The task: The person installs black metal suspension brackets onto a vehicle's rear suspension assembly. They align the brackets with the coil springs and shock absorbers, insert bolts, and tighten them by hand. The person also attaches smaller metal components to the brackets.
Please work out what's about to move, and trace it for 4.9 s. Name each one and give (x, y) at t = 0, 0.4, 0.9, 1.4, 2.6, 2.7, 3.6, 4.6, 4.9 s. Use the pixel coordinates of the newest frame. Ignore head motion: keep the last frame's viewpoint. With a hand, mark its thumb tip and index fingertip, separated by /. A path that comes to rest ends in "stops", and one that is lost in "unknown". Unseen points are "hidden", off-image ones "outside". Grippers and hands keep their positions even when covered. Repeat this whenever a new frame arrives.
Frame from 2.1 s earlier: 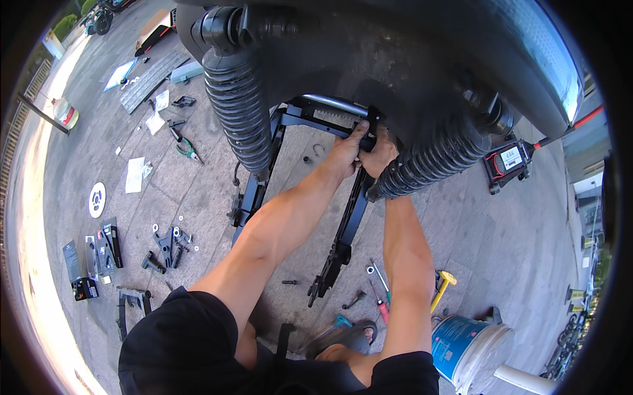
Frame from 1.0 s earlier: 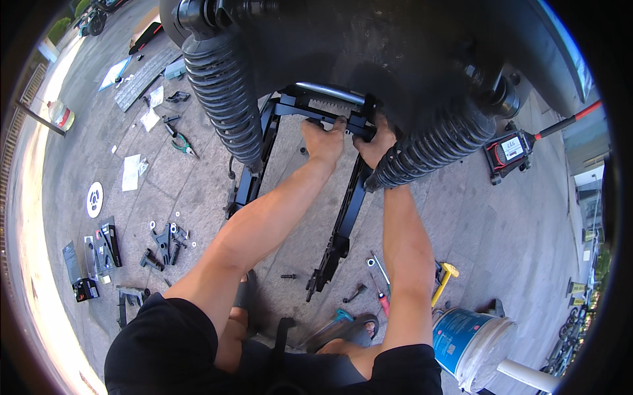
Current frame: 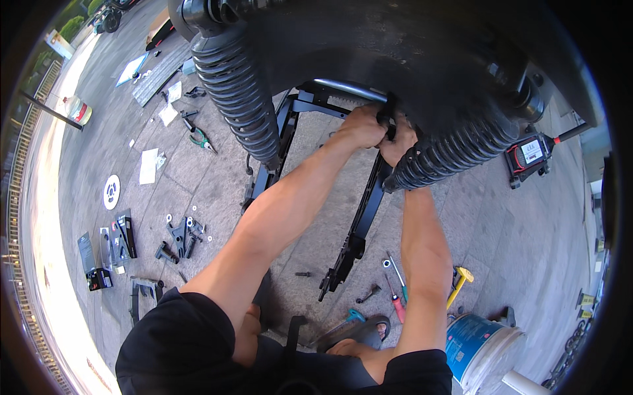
black metal swingarm frame: (331, 110) (330, 108) (330, 107) (325, 97) (353, 126) (363, 135) (378, 134) stops
left hand: (384, 120)/(384, 110) (386, 120)/(388, 108) (386, 118)/(382, 108) (382, 122)/(374, 107) (325, 110)/(324, 101) (319, 119)/(317, 107) (226, 302)/(224, 295) (253, 250)/(254, 242) (314, 283)/(319, 275)
right hand: (388, 126)/(397, 102) (385, 127)/(396, 104) (394, 129)/(397, 112) (400, 256)/(399, 249) (414, 349)/(417, 346) (405, 354)/(407, 350) (383, 297)/(384, 289) (345, 324)/(347, 314) (326, 297)/(318, 273)

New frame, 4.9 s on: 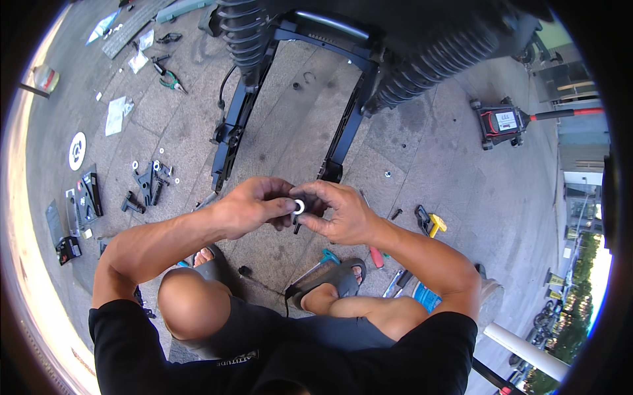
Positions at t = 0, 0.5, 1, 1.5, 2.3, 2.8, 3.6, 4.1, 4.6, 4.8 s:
black metal swingarm frame: (324, 43) (324, 43) (324, 43) (324, 43) (324, 43) (324, 43) (324, 43) (354, 48) (314, 40) (316, 42)
small silver washer: (298, 206) (387, 89) (380, 54) (382, 59) (391, 57) hidden hidden hidden hidden hidden
left hand: (292, 207)/(297, 201) (319, 83)/(313, 80) (354, 41)/(347, 38) (379, 44)/(381, 40) (375, 18)/(375, 33) (365, 28)/(369, 34) (378, 37)/(384, 45) (345, 37)/(346, 39) (331, 63)/(335, 61) (297, 135)/(301, 139)
right hand: (306, 221)/(297, 194) (388, 94)/(385, 88) (380, 56)/(379, 56) (384, 61)/(378, 60) (399, 59)/(390, 57) (419, 70)/(412, 58) (369, 46)/(362, 46) (366, 40)/(358, 39) (370, 48)/(361, 45) unknown

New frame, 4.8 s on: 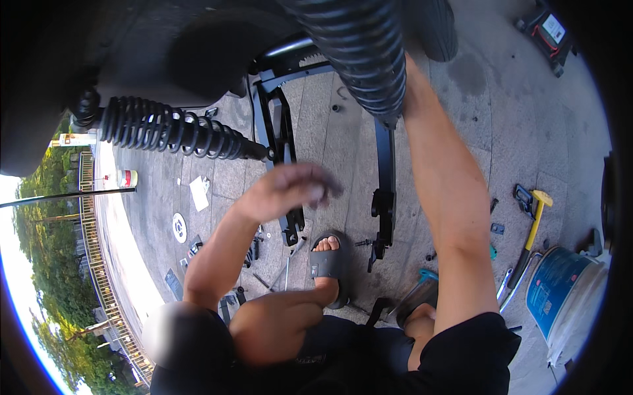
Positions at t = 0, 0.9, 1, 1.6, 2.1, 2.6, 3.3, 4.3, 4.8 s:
black metal swingarm frame: (304, 71) (324, 68) (325, 69) (323, 69) (320, 69) (321, 71) (317, 73) (307, 74) (293, 78)
left hand: (319, 191)/(331, 188) (243, 78)/(252, 75) (245, 77)/(253, 75) (246, 79)/(255, 76) (247, 81)/(257, 77) (242, 79)/(253, 78) (280, 109)/(269, 95) (267, 89)/(265, 82) (264, 91)/(265, 92)

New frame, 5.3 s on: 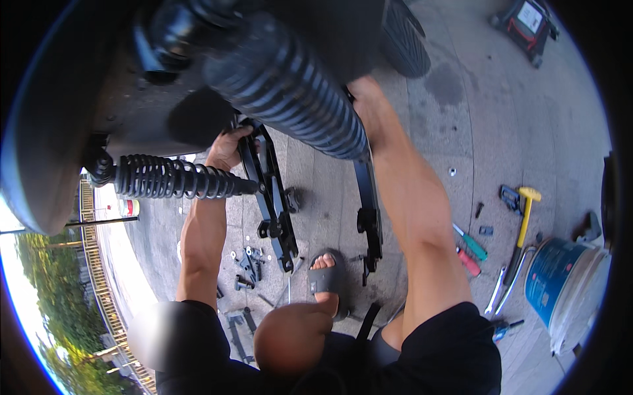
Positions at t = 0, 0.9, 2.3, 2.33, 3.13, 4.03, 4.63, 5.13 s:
black metal swingarm frame: (267, 123) (265, 119) (298, 98) (298, 98) (327, 90) (338, 83) (342, 80) (311, 90)
left hand: (250, 126)/(251, 123) (243, 125)/(238, 112) (254, 108)/(249, 98) (254, 108)/(249, 97) (252, 105)/(249, 89) (233, 100)/(226, 92) (245, 97)/(243, 88) (244, 107)/(242, 100)

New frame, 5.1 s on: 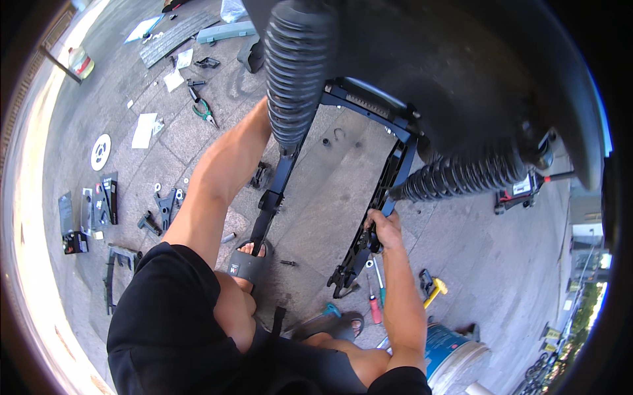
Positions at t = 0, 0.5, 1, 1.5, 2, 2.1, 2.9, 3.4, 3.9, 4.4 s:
black metal swingarm frame: (366, 111) (356, 107) (360, 107) (360, 104) (365, 106) (365, 106) (366, 107) (366, 97) (355, 99) (355, 100)
left hand: (310, 72)/(308, 64) (301, 60)/(301, 53) (291, 71)/(289, 64) (257, 133)/(246, 120) (297, 160)/(288, 133) (295, 158)/(288, 132) (296, 164)/(284, 138) (380, 157)/(377, 139) (390, 133)/(392, 118) (400, 137)/(394, 122)
right hand: (370, 211)/(372, 211) (362, 205)/(365, 201) (366, 200)/(369, 202) (365, 196)/(366, 199) (369, 195)/(370, 202) (369, 197)/(371, 202) (369, 197)/(374, 198) (371, 203)/(374, 200) (372, 205)/(372, 205) (372, 202)/(371, 207)

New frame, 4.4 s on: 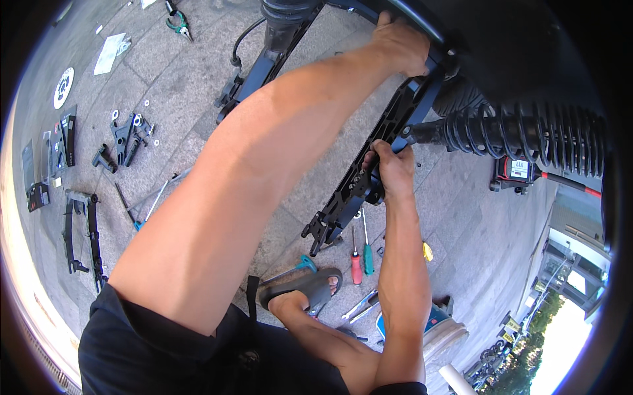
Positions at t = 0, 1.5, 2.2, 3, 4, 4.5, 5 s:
black metal swingarm frame: (374, 15) (378, 21) (386, 24) (370, 18) stops
left hand: (421, 71)/(415, 53) (420, 72)/(414, 49) (423, 73)/(416, 50) (409, 30)/(405, 20) (409, 30)/(407, 23) (415, 29)/(413, 14) (411, 40)/(408, 18)
right hand: (376, 140)/(373, 146) (365, 18)/(365, 16) (365, 22)/(367, 16) (395, 207)/(396, 198) (378, 169)/(379, 164) (387, 181)/(381, 176) (385, 186)/(378, 182)

